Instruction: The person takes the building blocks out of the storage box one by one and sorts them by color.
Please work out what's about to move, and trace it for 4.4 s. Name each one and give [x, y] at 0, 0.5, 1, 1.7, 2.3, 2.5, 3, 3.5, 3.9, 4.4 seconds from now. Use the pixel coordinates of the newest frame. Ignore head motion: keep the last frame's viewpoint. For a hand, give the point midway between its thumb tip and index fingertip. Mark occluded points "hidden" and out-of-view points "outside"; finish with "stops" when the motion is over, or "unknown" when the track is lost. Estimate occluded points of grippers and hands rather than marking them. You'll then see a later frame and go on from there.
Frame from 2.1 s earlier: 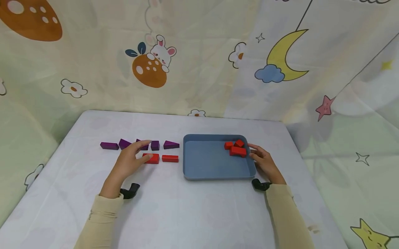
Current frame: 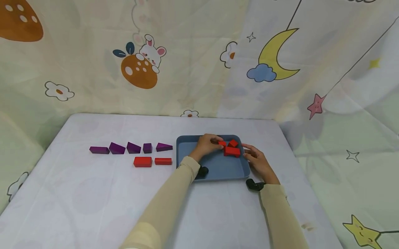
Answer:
small red cube: [223, 145] [214, 138] [174, 144] [124, 156] [126, 161] stops
left hand: [225, 144] [216, 138] [176, 145] [126, 157] [127, 157] [138, 152] [180, 145] [208, 134] [221, 135] [230, 150]

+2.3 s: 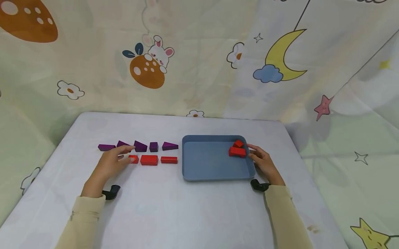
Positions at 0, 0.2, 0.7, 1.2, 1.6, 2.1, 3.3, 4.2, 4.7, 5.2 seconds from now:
long red notched block: [238, 152] [238, 152] [238, 152] [238, 152] [238, 152] [238, 152] [204, 141] [115, 151] [115, 160] [116, 161]
left hand: [135, 155] [146, 150] [186, 144] [214, 133] [226, 135] [236, 150] [200, 139] [111, 152] [108, 161] [116, 152]

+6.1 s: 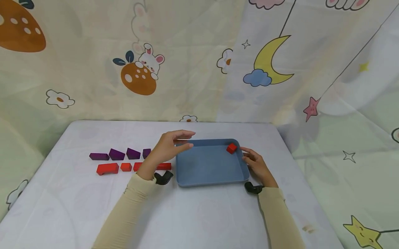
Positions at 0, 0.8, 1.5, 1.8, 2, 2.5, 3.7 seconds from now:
red cube: [232, 149] [232, 149] [233, 148] [233, 147] [232, 147] [207, 158] [90, 162]
left hand: [194, 141] [225, 143] [236, 148] [237, 146] [236, 148] [209, 158] [91, 160]

